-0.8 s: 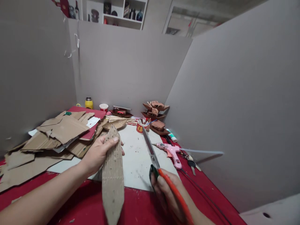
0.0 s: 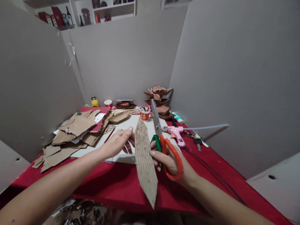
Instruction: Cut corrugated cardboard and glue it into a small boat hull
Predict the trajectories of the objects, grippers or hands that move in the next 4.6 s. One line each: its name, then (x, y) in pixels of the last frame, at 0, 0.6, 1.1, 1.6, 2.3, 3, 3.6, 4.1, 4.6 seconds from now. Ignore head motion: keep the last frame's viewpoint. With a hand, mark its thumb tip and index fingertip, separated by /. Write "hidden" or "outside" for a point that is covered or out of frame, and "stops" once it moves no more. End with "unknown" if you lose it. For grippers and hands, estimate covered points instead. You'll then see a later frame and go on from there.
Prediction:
pointed corrugated cardboard strip: (145, 159) (147, 155) (141, 161) (132, 171) (115, 153) (116, 155) (115, 157) stops
scissors with orange and green handles: (159, 134) (162, 130) (156, 133) (145, 149) (139, 140) (137, 147) (137, 148) (138, 151) (138, 151)
thin cardboard sliver: (105, 145) (91, 165) (74, 186) hidden hidden hidden hidden hidden hidden
left hand: (133, 131)/(134, 144) (109, 146)/(110, 145) (93, 149)/(95, 152) (131, 142)/(131, 145) (117, 127)/(119, 129) (118, 128)/(120, 134) (119, 130)/(121, 136) stops
right hand: (149, 150)/(151, 149) (152, 147)/(153, 145) (146, 152)/(148, 150) (135, 168)/(141, 165) (137, 151)/(142, 153) (135, 157)/(140, 161) (136, 159)/(141, 164) (135, 158)/(141, 166) (135, 158)/(142, 166)

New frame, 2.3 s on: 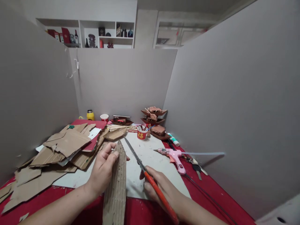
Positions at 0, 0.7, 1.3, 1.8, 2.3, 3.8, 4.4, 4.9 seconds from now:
pointed corrugated cardboard strip: (116, 186) (116, 189) (116, 193) (116, 196) (115, 197) (106, 157) (100, 156) (103, 156)
scissors with orange and green handles: (142, 167) (139, 176) (140, 178) (141, 182) (140, 182) (163, 180) (164, 217) (162, 220)
left hand: (119, 150)/(122, 153) (120, 152)/(121, 158) (122, 155)/(122, 162) (121, 157)/(123, 163) (121, 157)/(123, 163) (135, 174)/(135, 172) (132, 179)/(129, 180) (133, 180)/(129, 180)
right hand: (141, 183)/(145, 185) (139, 192)/(143, 196) (141, 195)/(144, 200) (139, 194)/(144, 204) (138, 193)/(145, 204) (150, 199)/(157, 208) outside outside

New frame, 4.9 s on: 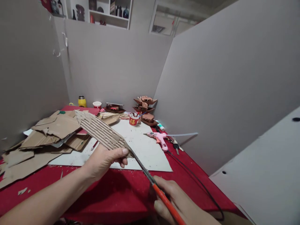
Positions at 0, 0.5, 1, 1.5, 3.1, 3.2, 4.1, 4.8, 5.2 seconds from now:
pointed corrugated cardboard strip: (102, 133) (103, 132) (104, 134) (107, 137) (135, 151) (136, 151) (146, 135) (137, 153) (134, 157)
scissors with orange and green handles: (150, 178) (148, 179) (146, 176) (153, 166) hidden (146, 128) (162, 123) (156, 123) (156, 123)
small cardboard boat hull: (111, 119) (111, 119) (111, 119) (111, 119) (111, 119) (111, 119) (129, 138) (141, 153) (141, 153)
left hand: (129, 150)/(126, 151) (129, 151)/(126, 151) (129, 152)/(127, 155) (130, 151)/(128, 157) (129, 137)/(130, 142) (131, 137)/(130, 142) (130, 149)/(128, 152) (139, 131)/(133, 136) (137, 136)/(132, 139)
right hand: (151, 202)/(153, 200) (147, 198)/(157, 202) (145, 196)/(152, 200) (153, 177)/(147, 183) unknown

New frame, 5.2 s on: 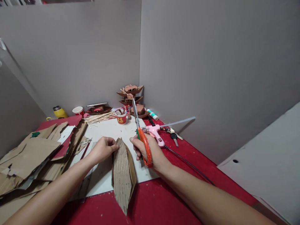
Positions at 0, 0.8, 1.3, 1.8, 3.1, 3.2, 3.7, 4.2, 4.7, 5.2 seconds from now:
pointed corrugated cardboard strip: (122, 175) (120, 169) (103, 176) (119, 189) (122, 178) (122, 178) (118, 193) (115, 198) (102, 207) (58, 165)
scissors with orange and green handles: (138, 126) (132, 129) (128, 139) (128, 145) stops
small cardboard boat hull: (128, 170) (125, 165) (108, 170) (123, 184) (126, 178) (126, 178) (121, 194) (116, 203) outside (87, 157)
left hand: (122, 146)/(117, 150) (119, 149)/(117, 141) (107, 149)/(107, 143) (118, 157)/(114, 149) (129, 180)/(131, 171) (129, 181)/(131, 171) (115, 160)/(113, 149) (117, 167)/(115, 160) (107, 161)/(102, 165) (49, 137)/(50, 140)
right hand: (128, 139)/(133, 141) (132, 139)/(134, 140) (130, 147)/(134, 146) (118, 152)/(117, 148) (123, 151)/(124, 148) (123, 151)/(123, 147) (119, 151)/(118, 158) (121, 148)/(121, 158) (115, 156)/(114, 164) (97, 143)/(99, 140)

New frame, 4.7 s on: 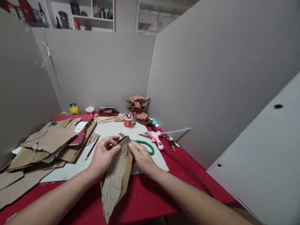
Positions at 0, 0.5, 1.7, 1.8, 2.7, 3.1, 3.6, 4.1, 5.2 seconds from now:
pointed corrugated cardboard strip: (115, 177) (87, 142) (111, 170) (112, 173) (95, 136) (87, 138) (82, 145) (82, 143) (92, 145)
scissors with orange and green handles: (133, 141) (133, 141) (141, 136) (148, 131) (136, 135) (130, 150) (129, 153) stops
small cardboard boat hull: (123, 170) (106, 141) (102, 131) stops
left hand: (121, 145)/(117, 148) (86, 119)/(83, 123) (117, 143)/(114, 145) (123, 150)/(120, 152) (109, 137)/(110, 139) (104, 139)/(106, 150) (105, 143)/(109, 161) (105, 143)/(108, 161) (108, 144)/(101, 163)
right hand: (127, 144)/(124, 151) (110, 135)/(110, 134) (132, 153)/(134, 153) (131, 148)/(132, 145) (131, 147)/(137, 150) (132, 163)/(135, 158) (132, 168)/(138, 160) (132, 167)/(142, 162) (132, 169)/(140, 163)

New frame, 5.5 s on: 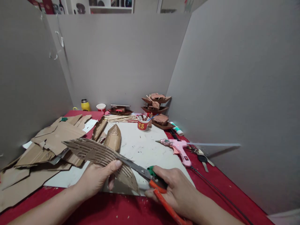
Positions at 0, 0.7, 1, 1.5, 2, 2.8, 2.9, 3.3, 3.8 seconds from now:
pointed corrugated cardboard strip: (102, 158) (111, 160) (110, 161) (117, 169) (123, 175) (128, 183) (128, 184) (132, 187) (132, 190)
left hand: (121, 160)/(111, 189) (118, 156)/(110, 170) (119, 155)/(111, 169) (121, 159)/(115, 177) (115, 157)/(114, 157) (122, 164)/(119, 168) (122, 164)/(119, 167) (118, 161)/(119, 161) (120, 159)/(122, 168)

